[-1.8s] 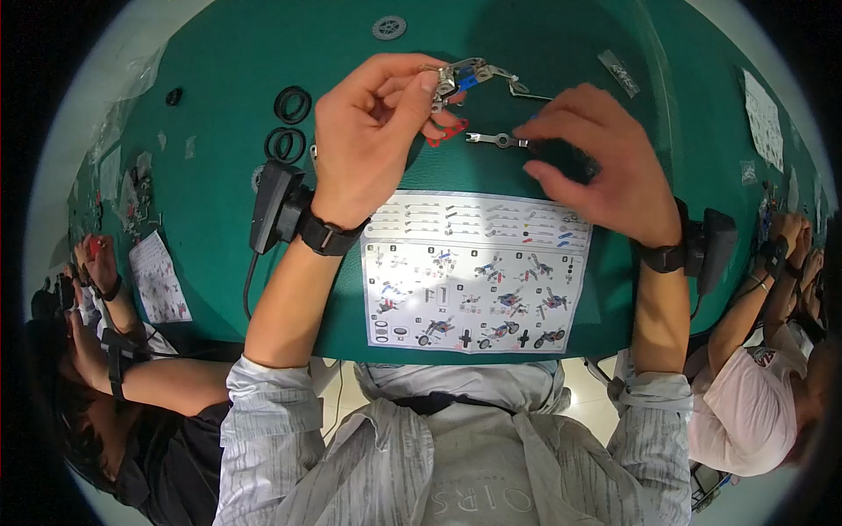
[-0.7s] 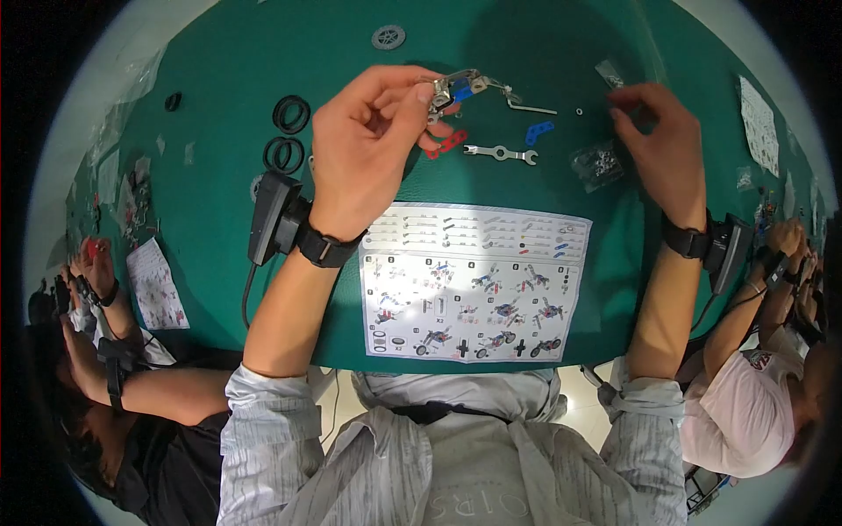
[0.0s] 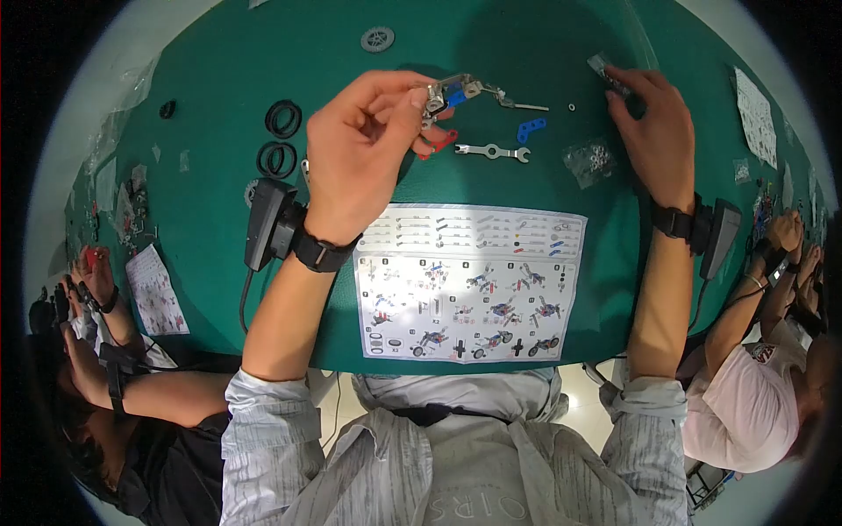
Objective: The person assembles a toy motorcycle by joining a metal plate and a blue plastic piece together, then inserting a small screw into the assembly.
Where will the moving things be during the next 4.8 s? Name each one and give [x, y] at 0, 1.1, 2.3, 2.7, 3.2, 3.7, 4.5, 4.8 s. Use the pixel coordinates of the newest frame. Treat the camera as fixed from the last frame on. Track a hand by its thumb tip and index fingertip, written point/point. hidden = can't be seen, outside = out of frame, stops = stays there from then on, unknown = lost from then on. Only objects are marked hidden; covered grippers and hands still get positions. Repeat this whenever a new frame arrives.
metal and blue plastic motorcycle assembly: [450, 95] [454, 97] [453, 98] [450, 95] [410, 67] [412, 70] [429, 88] [433, 90]
left hand: [422, 96]/[432, 84] [425, 97]/[431, 88] [422, 97]/[429, 85] [418, 94]/[429, 83] [379, 69]/[393, 60] [381, 73]/[394, 64] [402, 89]/[410, 79] [405, 92]/[414, 78]

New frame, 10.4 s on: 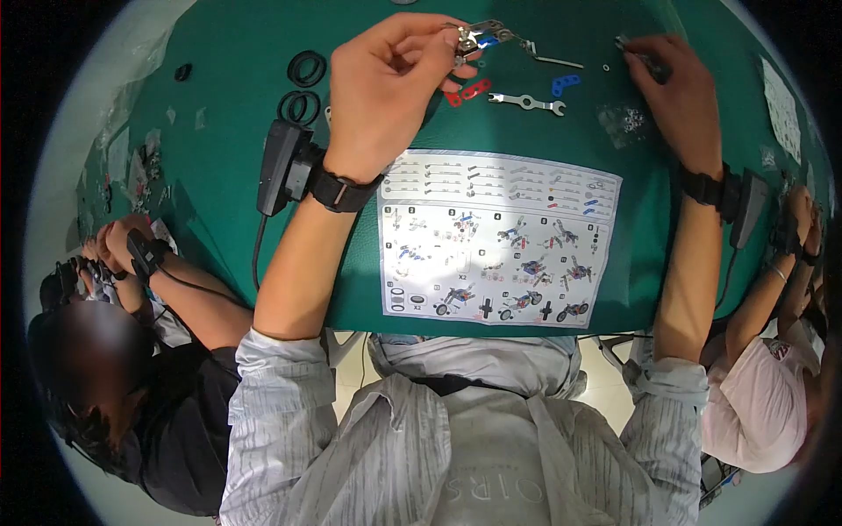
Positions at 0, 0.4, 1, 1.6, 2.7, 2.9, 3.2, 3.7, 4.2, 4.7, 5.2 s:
right hand: [632, 57]/[632, 42] [632, 57]/[633, 43] [632, 56]/[632, 42] [632, 57]/[633, 45] [693, 64]/[687, 39] unknown

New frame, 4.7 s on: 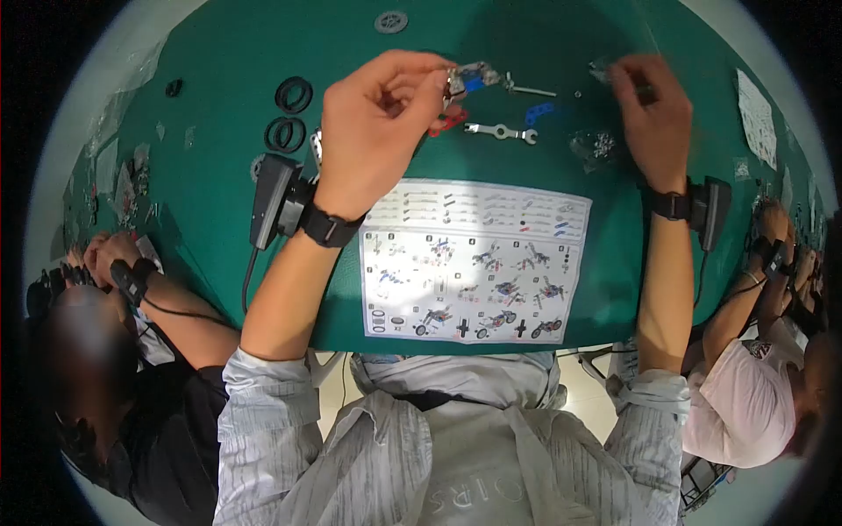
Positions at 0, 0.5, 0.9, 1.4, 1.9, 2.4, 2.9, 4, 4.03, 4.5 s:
metal and blue plastic motorcycle assembly: [468, 82] [468, 82] [467, 81] [518, 127] [532, 153] [527, 143] [526, 128] [526, 142] stops
small silver screw: hidden hidden [598, 87] [558, 116] [532, 132] [540, 127] hidden hidden hidden [525, 131]
left hand: [443, 80]/[449, 69] [440, 78]/[446, 68] [439, 80]/[446, 70] [482, 123]/[493, 109] [499, 145]/[506, 133] [495, 134]/[503, 125] [492, 121]/[504, 113] [491, 134]/[499, 121] [491, 134]/[499, 121] [493, 142]/[502, 127]
right hand: [621, 68]/[625, 62] [619, 92]/[616, 77] [615, 99]/[613, 87] [571, 127]/[567, 109] [554, 138]/[540, 126] [553, 133]/[536, 118] [560, 115]/[541, 105] [551, 124]/[533, 119] stops

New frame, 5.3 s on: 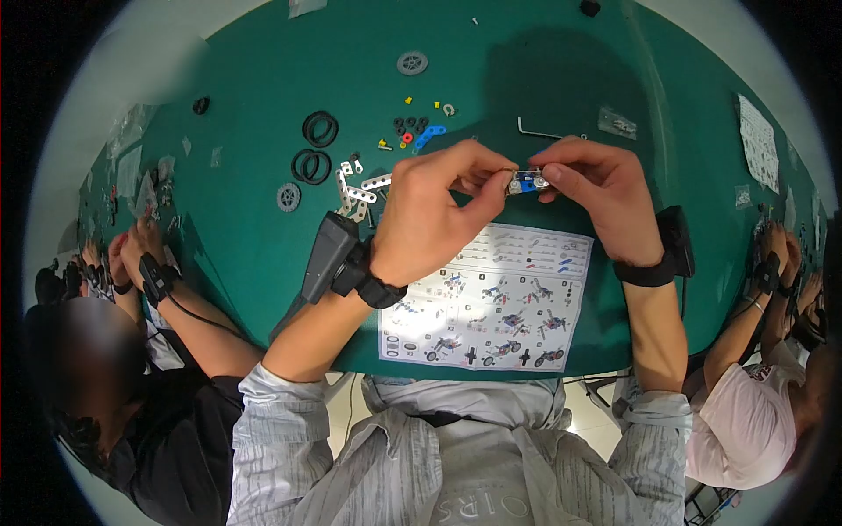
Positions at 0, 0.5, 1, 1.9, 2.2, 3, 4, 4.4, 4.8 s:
metal and blue plastic motorcycle assembly: [528, 183] [529, 181] [525, 184] [516, 198] [520, 186] [531, 187] stops
small silver screw: [537, 172] [540, 169] [534, 167] [523, 182] [530, 171] [541, 172] hidden hidden hidden
left hand: [501, 183]/[503, 169] [499, 178]/[505, 166] [499, 182]/[503, 172] [490, 194]/[492, 183] [494, 181]/[495, 171] [496, 183]/[504, 170] [503, 188]/[504, 174] [505, 190]/[503, 176] [503, 185]/[506, 170]
right hand: [548, 170]/[534, 161] [551, 172]/[538, 156] [549, 175]/[542, 150] [546, 189]/[542, 179] [549, 188]/[549, 167] [554, 197]/[561, 172] [559, 192]/[565, 167] [557, 177]/[565, 162] [561, 175]/[564, 161]

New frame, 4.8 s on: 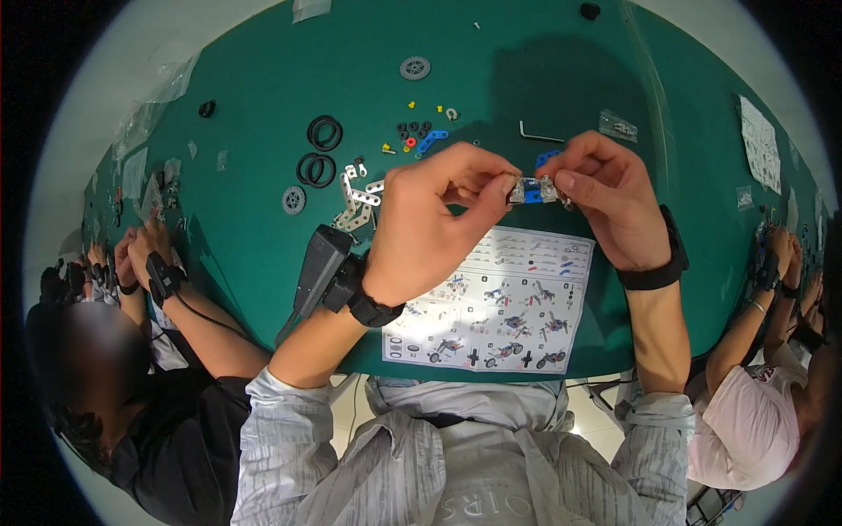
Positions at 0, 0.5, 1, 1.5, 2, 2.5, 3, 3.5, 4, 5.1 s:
metal and blue plastic motorcycle assembly: [531, 191] [544, 215] [531, 199] [528, 186] [531, 185] [534, 198] [541, 225] [531, 194] [526, 188] [551, 205]
small silver screw: hidden hidden hidden hidden hidden hidden hidden hidden [540, 173] [566, 191]
left hand: [503, 188]/[505, 174] [514, 201]/[521, 188] [502, 194]/[503, 182] [498, 186]/[500, 177] [500, 183]/[502, 171] [509, 185]/[516, 181] [514, 198]/[527, 197] [502, 182]/[507, 171] [499, 187]/[490, 179] [521, 214]/[514, 197]
right hand: [560, 178]/[563, 164] [572, 205]/[567, 174] [564, 192]/[564, 168] [558, 194]/[568, 160] [571, 181]/[569, 156] [565, 188]/[567, 165] [572, 225]/[570, 172] [578, 198]/[575, 157] [561, 198]/[575, 160] [580, 197]/[619, 196]

